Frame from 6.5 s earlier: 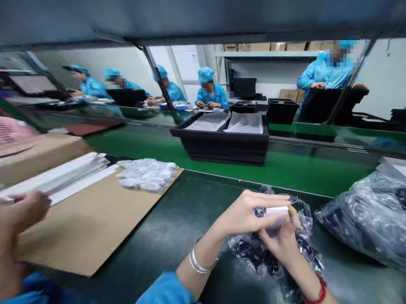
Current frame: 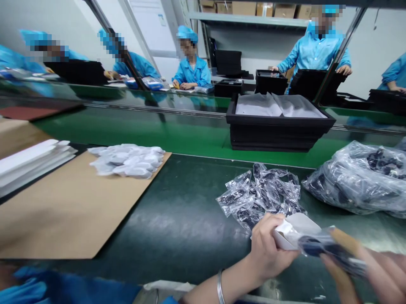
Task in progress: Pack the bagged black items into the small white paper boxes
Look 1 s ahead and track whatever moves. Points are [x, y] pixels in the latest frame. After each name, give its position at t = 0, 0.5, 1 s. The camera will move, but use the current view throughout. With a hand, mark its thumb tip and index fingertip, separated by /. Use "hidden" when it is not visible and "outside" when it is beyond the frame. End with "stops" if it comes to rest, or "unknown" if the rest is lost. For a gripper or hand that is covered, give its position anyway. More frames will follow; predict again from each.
small white paper box: [291, 233] [290, 232] [292, 242]

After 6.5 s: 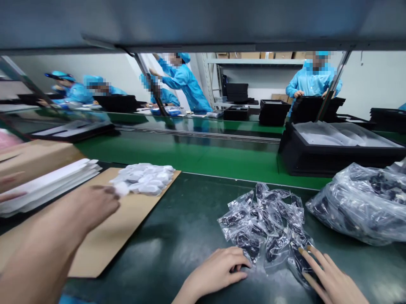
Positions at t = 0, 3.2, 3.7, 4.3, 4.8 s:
small white paper box: hidden [296, 291] [304, 290] [309, 292] [306, 297]
black item in clear bag: [303, 260] [324, 283] [319, 286] [313, 289] [305, 294]
left hand: [245, 277]/[251, 273] outside/[303, 267] outside/[311, 275] outside/[305, 265] [324, 303]/[299, 268]
right hand: [309, 273]/[299, 252] [333, 291]/[329, 258] unknown

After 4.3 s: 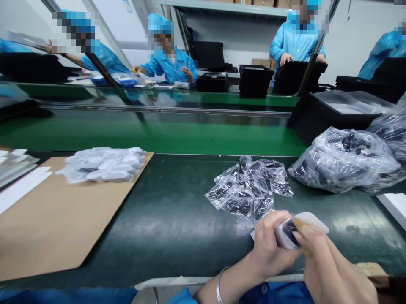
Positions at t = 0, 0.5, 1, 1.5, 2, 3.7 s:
small white paper box: [289, 233] [291, 246] [277, 230] [283, 224] [281, 230] outside
black item in clear bag: [292, 231] [286, 235] [278, 225] hidden hidden hidden
left hand: [304, 238]/[287, 215] [300, 238]/[281, 218] [293, 234]/[276, 215] [293, 231]/[276, 215] [296, 241]/[279, 215] [273, 238]/[290, 254]
right hand: [310, 248]/[294, 232] [291, 257]/[284, 230] [288, 235]/[289, 239] [311, 223]/[295, 217] [300, 246]/[289, 237] outside

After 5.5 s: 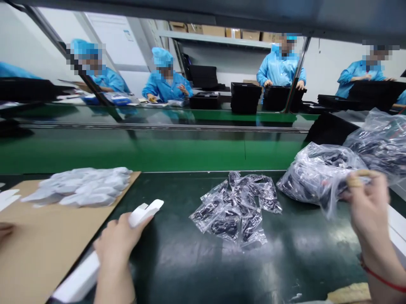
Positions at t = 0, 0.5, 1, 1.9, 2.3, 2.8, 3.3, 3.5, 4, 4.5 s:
small white paper box: hidden [259, 235] [277, 249] [275, 248] [273, 243] [274, 244] [283, 249] [277, 244] [278, 248] [277, 251]
black item in clear bag: [336, 193] [314, 211] [305, 221] [284, 247] [281, 244] [278, 239] [288, 242] [280, 244] [279, 248] [278, 249]
right hand: [343, 174]/[348, 175] [318, 217]/[315, 205] unknown

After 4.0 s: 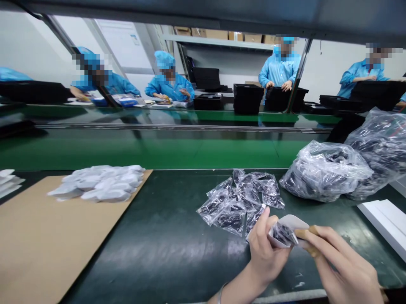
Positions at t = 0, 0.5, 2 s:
left hand: [289, 232]/[266, 210] [293, 236]/[268, 211] [288, 236]/[283, 235]
right hand: [315, 245]/[301, 239] [302, 234]/[286, 232] [289, 231]/[288, 225]

